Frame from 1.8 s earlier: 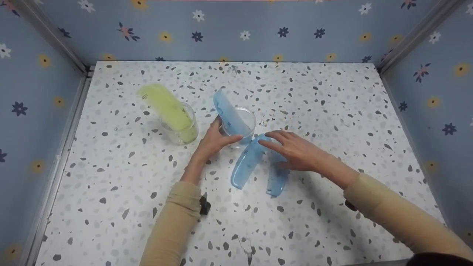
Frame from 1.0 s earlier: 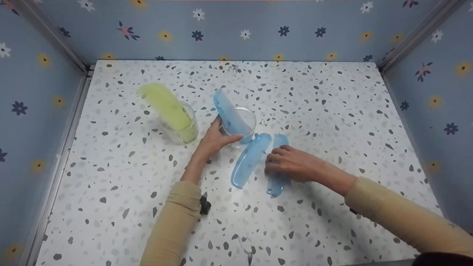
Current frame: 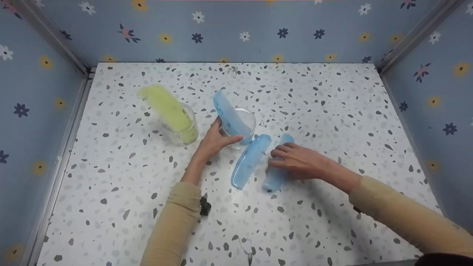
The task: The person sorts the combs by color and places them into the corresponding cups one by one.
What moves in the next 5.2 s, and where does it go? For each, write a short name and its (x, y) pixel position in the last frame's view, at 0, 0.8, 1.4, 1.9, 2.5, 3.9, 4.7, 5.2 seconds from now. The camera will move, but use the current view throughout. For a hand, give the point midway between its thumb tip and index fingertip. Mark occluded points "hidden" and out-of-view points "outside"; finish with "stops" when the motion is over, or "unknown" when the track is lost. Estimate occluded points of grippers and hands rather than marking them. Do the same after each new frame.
translucent blue comb: (279, 163) (274, 146) (279, 122) (276, 106) (266, 89) (243, 103) (228, 116) (228, 116)
right hand: (274, 165) (274, 140) (274, 120) (270, 104) (261, 88) (238, 99) (245, 100) (252, 113)

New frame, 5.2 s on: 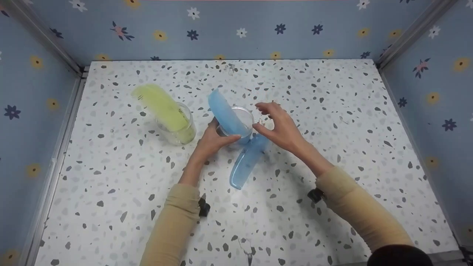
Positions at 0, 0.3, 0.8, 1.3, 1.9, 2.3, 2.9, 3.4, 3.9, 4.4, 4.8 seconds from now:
translucent blue comb: (248, 160) (248, 160) (248, 160) (248, 160) (248, 160) (248, 159) (250, 161) (251, 160) (258, 152) (268, 135) (271, 125)
right hand: (250, 112) (252, 122) (247, 144) (242, 157) (240, 159) (240, 158) (243, 157) (248, 156) (256, 147) (264, 133) (265, 124)

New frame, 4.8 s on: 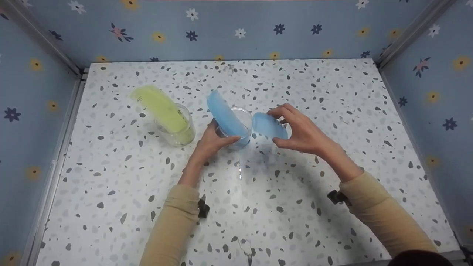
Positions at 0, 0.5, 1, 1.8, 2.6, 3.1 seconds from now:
translucent blue comb: (270, 126) (266, 110) (261, 99) (249, 93) (242, 103) (240, 109)
right hand: (265, 125) (263, 110) (256, 95) (244, 89) (237, 99) (239, 103)

